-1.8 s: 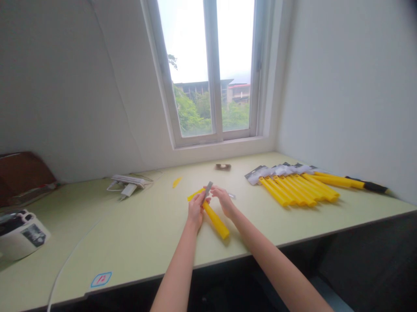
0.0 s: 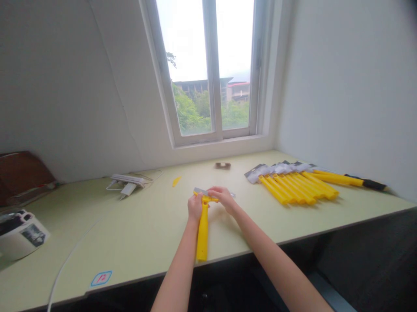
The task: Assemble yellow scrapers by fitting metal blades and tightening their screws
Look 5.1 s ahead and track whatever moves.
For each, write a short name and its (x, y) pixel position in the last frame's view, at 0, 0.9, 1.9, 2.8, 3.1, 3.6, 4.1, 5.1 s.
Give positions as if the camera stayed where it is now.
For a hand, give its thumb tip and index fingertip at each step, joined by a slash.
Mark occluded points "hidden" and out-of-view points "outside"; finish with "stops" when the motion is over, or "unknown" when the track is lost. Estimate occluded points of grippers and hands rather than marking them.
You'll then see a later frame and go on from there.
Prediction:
yellow scraper handle: (203, 228) (202, 227) (193, 218) (194, 212) (195, 214) (194, 217) (210, 221) (218, 225)
metal scraper blade: (203, 192) (199, 192) (187, 189) (192, 189) (194, 190) (193, 189) (204, 187) (204, 192)
small yellow clamp plate: (176, 182) (176, 182) (176, 182) (192, 168) (197, 164) (221, 164) (228, 180) (210, 190)
brown blade packet: (223, 166) (223, 166) (223, 166) (223, 166) (223, 166) (222, 169) (229, 181) (230, 182)
left hand: (202, 191)/(205, 197) (197, 192)/(199, 195) (185, 190)/(188, 193) (190, 188)/(192, 195) (191, 189)/(193, 195) (190, 188)/(192, 193) (201, 187)/(203, 191) (208, 192)/(212, 196)
right hand: (210, 192)/(207, 193) (209, 193)/(210, 197) (206, 189)/(202, 190) (180, 182)/(178, 181) (199, 169)/(199, 169) (229, 167)/(229, 170) (236, 179)/(236, 182) (216, 190)/(214, 185)

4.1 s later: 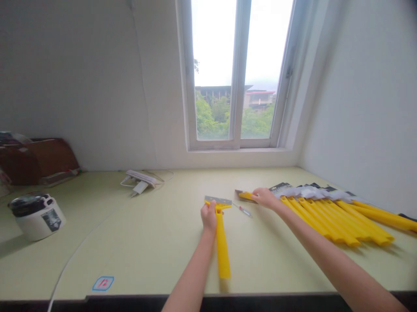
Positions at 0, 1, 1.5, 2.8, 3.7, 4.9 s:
yellow scraper handle: (222, 240) (230, 246) (229, 247) (233, 253) (231, 254) (228, 255)
small yellow clamp plate: (246, 196) (229, 208) (230, 209) (225, 215) (224, 217) (224, 219)
left hand: (215, 199)/(217, 203) (222, 205)/(225, 210) (222, 206)/(224, 210) (212, 208)/(215, 211) stops
right hand: (253, 195)/(253, 198) (231, 205)/(230, 199) (231, 208)/(227, 209) (230, 210)/(226, 213) (228, 214)/(225, 211) (229, 218)/(226, 215)

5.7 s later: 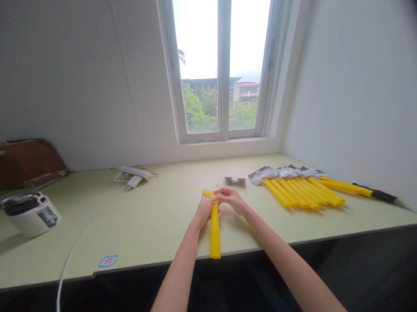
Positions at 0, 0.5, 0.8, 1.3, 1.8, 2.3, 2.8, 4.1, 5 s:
left hand: (218, 195)/(215, 195) (214, 197)/(213, 196) (215, 197)/(213, 195) (207, 193)/(206, 196) stops
right hand: (217, 198)/(215, 195) (217, 196)/(213, 195) (217, 197)/(214, 194) (221, 191)/(217, 188) (215, 196)/(215, 199) (216, 194)/(214, 196) (217, 187)/(216, 187) (217, 192)/(212, 187) (211, 194)/(211, 194)

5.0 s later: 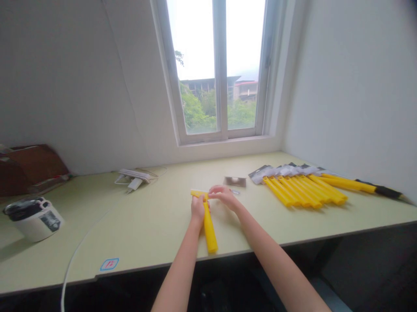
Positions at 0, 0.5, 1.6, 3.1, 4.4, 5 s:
yellow scraper handle: (208, 224) (208, 224) (208, 224) (205, 209) (199, 212) (203, 215)
metal scraper blade: (200, 191) (200, 190) (202, 190) hidden (207, 183) (208, 183)
small yellow clamp plate: (202, 194) (202, 195) (203, 194) (203, 181) (206, 187) (209, 188)
left hand: (204, 195)/(204, 197) (205, 195)/(205, 197) (204, 192)/(205, 195) (207, 193)/(204, 183) (206, 197)/(202, 185) (210, 200)/(208, 189)
right hand: (211, 194)/(210, 195) (210, 196)/(208, 195) (212, 194)/(215, 194) (215, 190)/(212, 191) (215, 185)/(213, 184) (212, 186)/(210, 186)

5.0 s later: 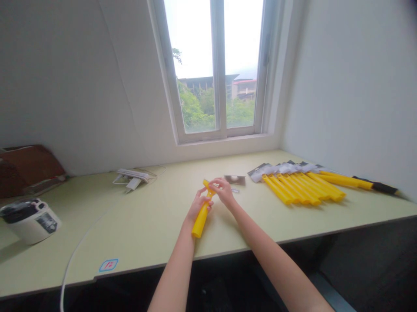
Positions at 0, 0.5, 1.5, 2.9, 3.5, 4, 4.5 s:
small clear and red screwdriver: (235, 191) (232, 190) (228, 189) (218, 180) stops
left hand: (210, 199)/(208, 188) (207, 196)/(203, 186) stops
right hand: (211, 185)/(209, 185) (217, 181)/(213, 181) (230, 186)/(228, 184) (221, 178)/(220, 178) (225, 176)/(223, 178) stops

